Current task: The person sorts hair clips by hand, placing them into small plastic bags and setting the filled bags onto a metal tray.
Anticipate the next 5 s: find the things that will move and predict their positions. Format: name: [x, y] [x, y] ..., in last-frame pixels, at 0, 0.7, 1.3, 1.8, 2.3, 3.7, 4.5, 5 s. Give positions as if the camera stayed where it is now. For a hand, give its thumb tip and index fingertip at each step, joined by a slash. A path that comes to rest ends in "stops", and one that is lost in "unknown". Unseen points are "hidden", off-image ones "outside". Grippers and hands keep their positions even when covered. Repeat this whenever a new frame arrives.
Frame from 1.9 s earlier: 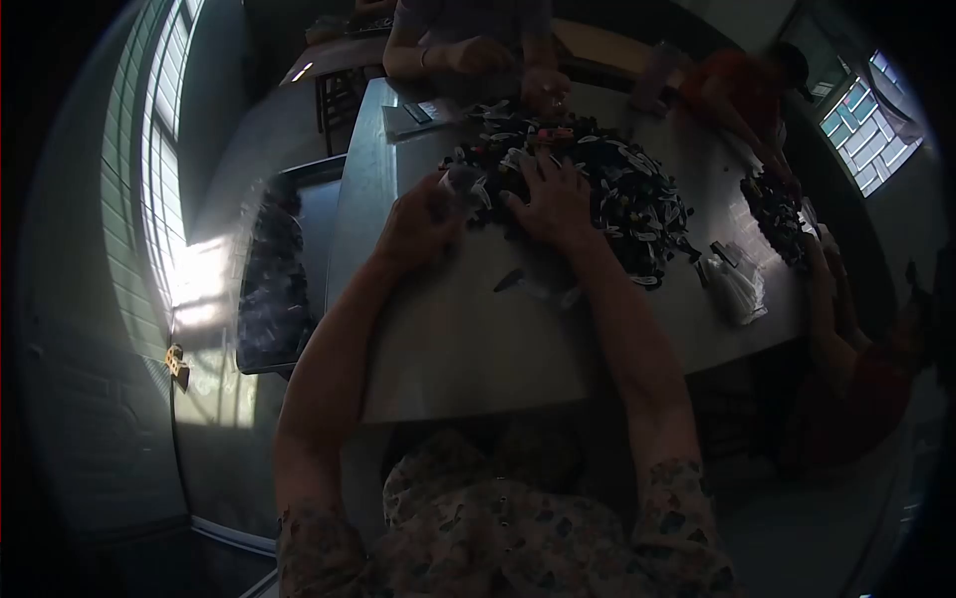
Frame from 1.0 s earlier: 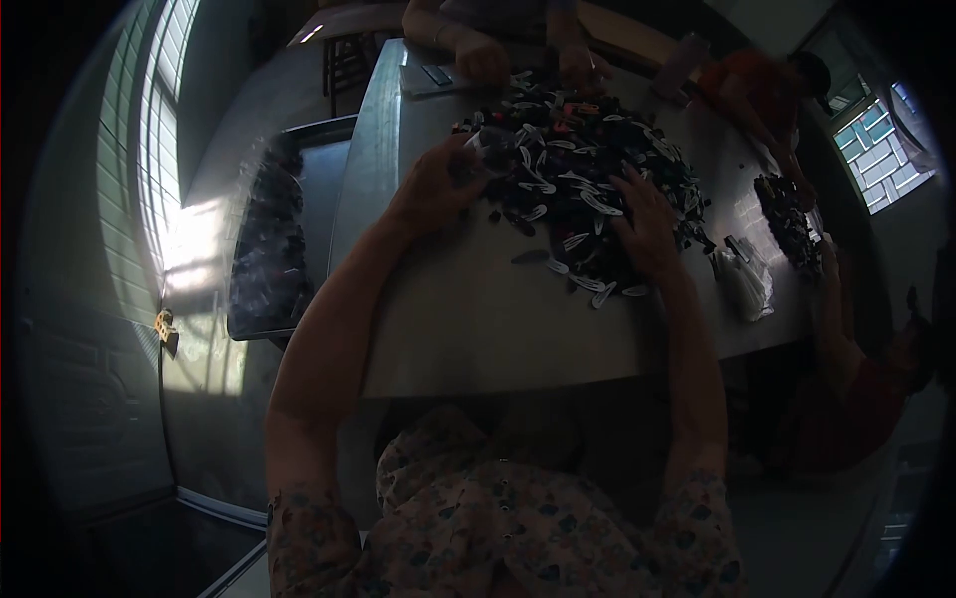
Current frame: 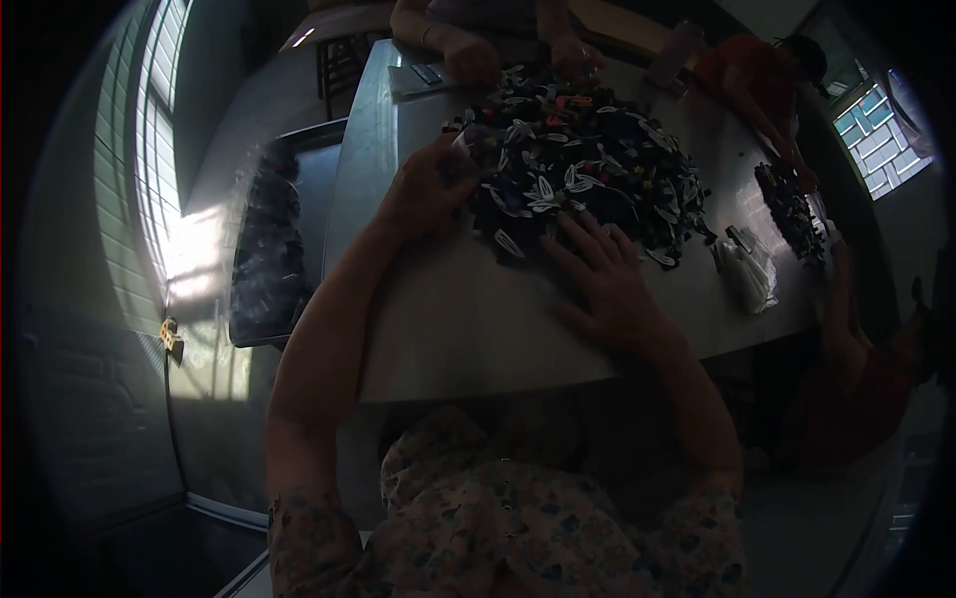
small clear plastic bag: [469, 151] [457, 146] [460, 152] [464, 149] [460, 145] [465, 158] [516, 203] [531, 213]
dark snap hair clip: hidden hidden hidden hidden hidden [615, 239] [588, 252] [604, 241]
left hand: [471, 179]/[456, 169] [463, 172]/[450, 159] [467, 176]/[450, 167] [471, 178]/[456, 165] [465, 169]/[458, 146] [472, 178]/[457, 168] [522, 227]/[538, 164] [522, 229]/[530, 170]
right hand: [555, 305]/[549, 241] [488, 232]/[495, 180] [605, 186]/[609, 153] [588, 200]/[606, 157] [512, 234]/[504, 194] [613, 239]/[615, 231] [604, 261]/[605, 250] [622, 253]/[623, 238]

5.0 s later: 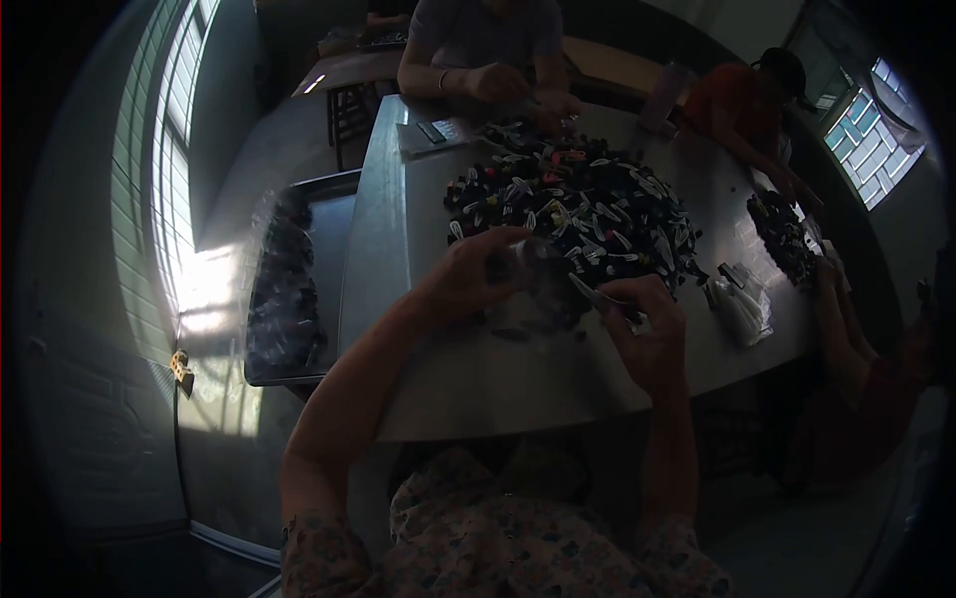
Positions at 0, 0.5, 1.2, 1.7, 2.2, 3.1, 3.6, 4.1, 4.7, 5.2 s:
small clear plastic bag: [529, 269] [529, 292] [528, 263] [519, 259] [508, 246] [304, 318] [298, 304] hidden hidden hidden
left hand: [521, 284]/[526, 229] [522, 295]/[537, 244] [531, 294]/[539, 255] [523, 268]/[523, 226] [493, 233]/[498, 225] [302, 291]/[298, 288] [300, 294]/[294, 284] [321, 192]/[297, 165] [488, 223]/[469, 196] [540, 270]/[510, 222]
right hand: [610, 303]/[609, 290] [547, 287]/[547, 270] [557, 255]/[558, 222] [525, 244]/[518, 239] [527, 239]/[522, 234] [523, 248]/[517, 247] [515, 254]/[511, 251] [513, 255]/[511, 247] [549, 273]/[543, 234] [592, 271]/[611, 233]

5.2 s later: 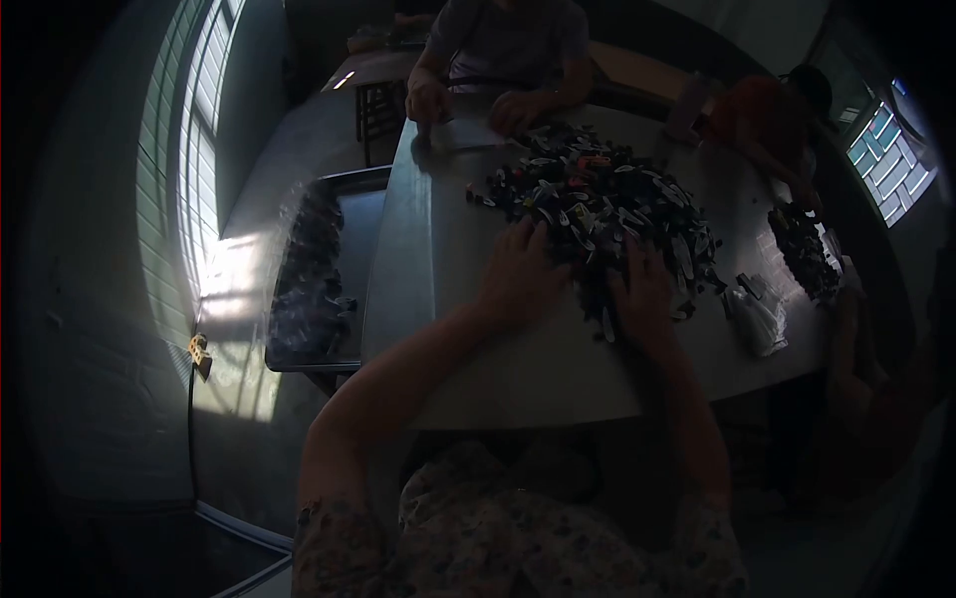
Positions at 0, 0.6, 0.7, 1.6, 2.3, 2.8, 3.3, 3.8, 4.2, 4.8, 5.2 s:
small clear plastic bag: hidden hidden hidden hidden hidden hidden hidden [751, 317] [756, 318] [741, 224] [527, 179]
pile of dark hair clips: [597, 209] [602, 209] [598, 205] [593, 205] [606, 198] [599, 210] [614, 222] [623, 213] stops
left hand: [563, 271]/[536, 223] [563, 279]/[548, 221] [562, 278]/[546, 221] [558, 280]/[546, 222] [559, 279]/[549, 220] [565, 286]/[559, 225] [553, 261]/[547, 219] [538, 246]/[536, 220] [536, 244]/[534, 220] [536, 230]/[536, 208] [492, 175]/[535, 201]
right hand: [612, 274]/[633, 239] [619, 237]/[622, 205] [663, 241]/[675, 218] [609, 215]/[608, 192] [598, 215]/[593, 198] [583, 279]/[598, 243] [676, 259]/[677, 243] [764, 314]/[765, 314] [779, 307]/[780, 302] [743, 240]/[742, 230] [536, 240]/[525, 228]

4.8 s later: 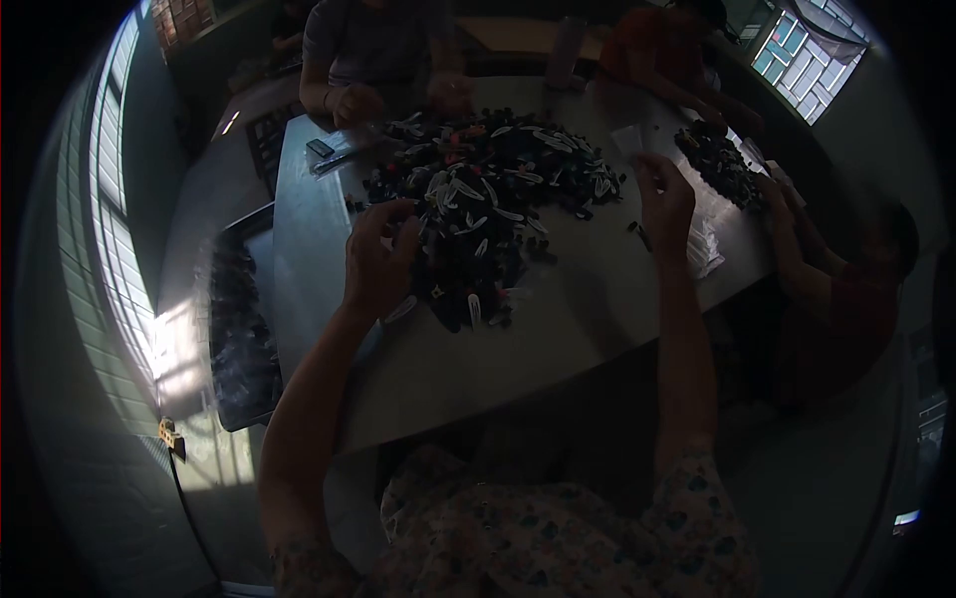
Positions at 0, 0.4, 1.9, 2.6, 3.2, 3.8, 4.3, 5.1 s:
small clear plastic bag: [632, 151] [378, 175] [422, 205] [408, 237] [412, 236] [412, 233] [418, 239] [404, 205]
left hand: [408, 221]/[404, 199] [344, 182]/[396, 193] [404, 243]/[406, 220] [401, 269]/[409, 205] [401, 263]/[416, 201] [399, 260]/[417, 202] [404, 272]/[420, 217] [395, 251]/[396, 202]
right hand: [638, 166]/[635, 157] [403, 232]/[386, 224] [427, 227]/[427, 213] [412, 269]/[404, 252] [413, 268]/[393, 251] [410, 267]/[398, 253] [409, 269]/[407, 264] [452, 209]/[441, 195]

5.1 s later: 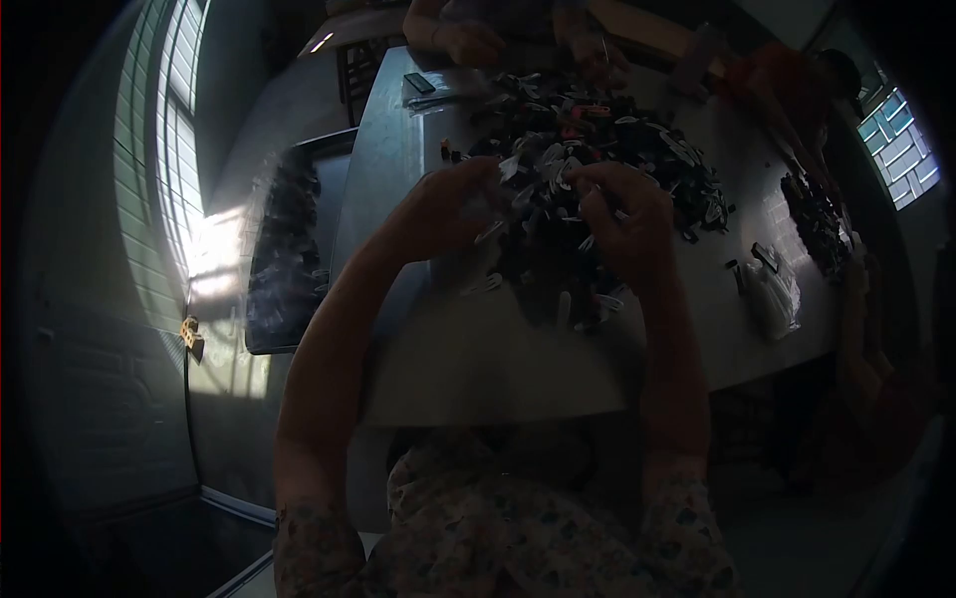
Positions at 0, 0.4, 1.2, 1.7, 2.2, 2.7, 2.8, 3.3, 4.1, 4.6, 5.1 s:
small clear plastic bag: [517, 172] [511, 169] [515, 174] [507, 163] [495, 154] [496, 157] [498, 158] [500, 164] [502, 165] [508, 168] [520, 177]
left hand: [493, 220]/[508, 165] [486, 212]/[500, 163] [494, 212]/[500, 164] [486, 206]/[496, 158] [478, 196]/[488, 153] [477, 196]/[489, 154] [483, 200]/[479, 180] [486, 204]/[484, 182] [483, 198]/[491, 159] [494, 203]/[493, 170] [496, 217]/[498, 174]
right hand: [577, 196]/[569, 175] [591, 200]/[586, 177] [585, 195]/[578, 166] [536, 234]/[533, 183] [553, 246]/[557, 174] [586, 282]/[588, 218] [592, 289]/[592, 238] [619, 273]/[619, 251] [614, 272]/[615, 262] [598, 266]/[600, 255] [602, 262]/[608, 255]

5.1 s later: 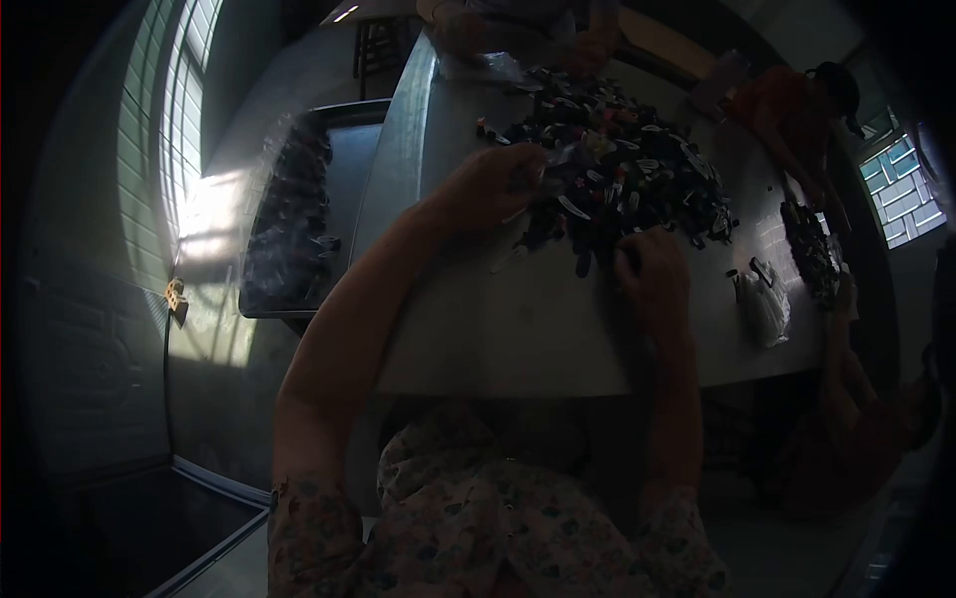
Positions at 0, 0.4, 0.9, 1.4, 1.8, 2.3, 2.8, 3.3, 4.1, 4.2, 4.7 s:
small clear plastic bag: [560, 164] [571, 179] [562, 164] [550, 149] [552, 147] [555, 161] [560, 161] [535, 134] [535, 136] [535, 134] [561, 170]
small dark hair clip: [626, 251] [601, 195] [576, 169] hidden hidden hidden hidden hidden hidden hidden hidden
small dark hair clip: hidden hidden hidden hidden [560, 214] [595, 177] [590, 173] hidden hidden hidden hidden
thin snap hair clip: hidden hidden hidden [508, 276] [508, 276] [508, 276] [508, 276] [508, 276] [511, 275] [516, 273] [578, 186]
left hand: [532, 198]/[539, 158] [539, 200]/[551, 167] [539, 200]/[546, 163] [525, 188]/[535, 152] [529, 187]/[529, 165] [531, 195]/[535, 167] [538, 198]/[547, 163] [529, 182]/[536, 149] [522, 178]/[524, 154] [523, 178]/[525, 155] [535, 194]/[542, 162]
right hand: [624, 254]/[630, 248] [608, 199]/[608, 194] [586, 182]/[592, 172] [569, 230]/[569, 216] [563, 230]/[563, 215] [604, 199]/[600, 185] [594, 185]/[598, 173] [562, 242]/[570, 227] [534, 272]/[533, 259] [533, 273]/[531, 262] [588, 208]/[590, 193]

